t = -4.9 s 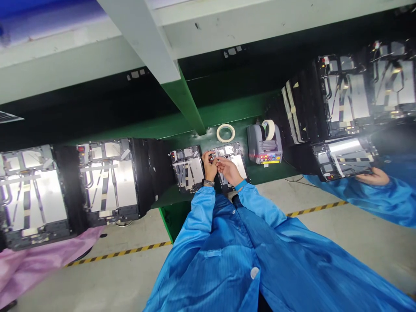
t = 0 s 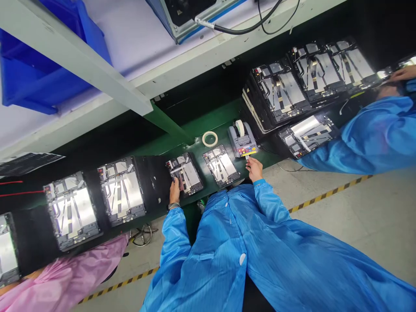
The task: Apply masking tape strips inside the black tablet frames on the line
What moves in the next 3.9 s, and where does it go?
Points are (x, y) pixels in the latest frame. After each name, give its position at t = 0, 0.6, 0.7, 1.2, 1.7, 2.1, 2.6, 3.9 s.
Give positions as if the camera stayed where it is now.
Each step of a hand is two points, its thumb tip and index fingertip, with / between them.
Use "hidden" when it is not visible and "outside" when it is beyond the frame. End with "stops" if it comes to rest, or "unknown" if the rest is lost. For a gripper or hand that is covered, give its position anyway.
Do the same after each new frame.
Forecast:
left hand: (176, 177)/(180, 177) (214, 161)/(211, 156) (222, 156)/(217, 150) (223, 151)/(217, 147) (220, 151)/(216, 148) stops
right hand: (248, 157)/(249, 158) (246, 157)/(251, 159) (248, 160)/(253, 162) (228, 145)/(225, 142) (212, 143)/(217, 142) (211, 143)/(217, 140) (212, 142)/(218, 141) (221, 151)/(213, 140)

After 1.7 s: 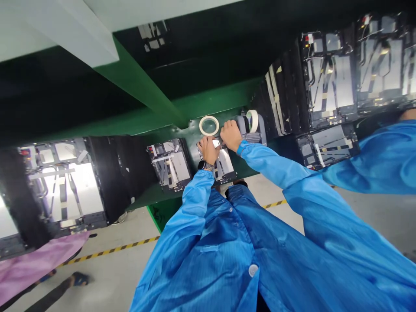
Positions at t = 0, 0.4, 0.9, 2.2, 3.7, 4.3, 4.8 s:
right hand: (213, 134)/(219, 132) (212, 133)/(218, 130) (212, 133)/(220, 131) (222, 146)/(214, 129) (221, 148)/(212, 125) (221, 144)/(211, 124) (222, 161)/(220, 141)

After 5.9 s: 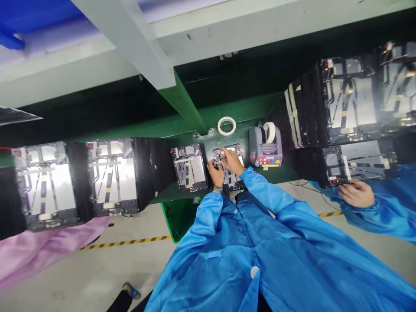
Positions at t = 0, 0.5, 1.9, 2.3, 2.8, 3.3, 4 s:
right hand: (224, 161)/(218, 149) (222, 156)/(214, 147) (224, 162)/(221, 159) (224, 161)/(220, 159) (225, 160)/(221, 160) (226, 164)/(221, 160) (237, 173)/(234, 166)

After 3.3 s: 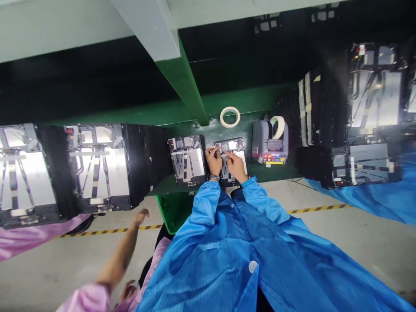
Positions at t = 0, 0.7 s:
right hand: (227, 159)/(222, 154) (239, 169)/(236, 161)

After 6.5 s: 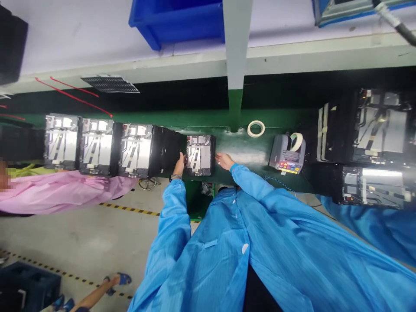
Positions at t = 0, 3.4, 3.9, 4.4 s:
stack of black tablet frames: (378, 187) (379, 221) (282, 192) (262, 173)
left hand: (182, 153)/(188, 155) (302, 188)/(311, 191) unknown

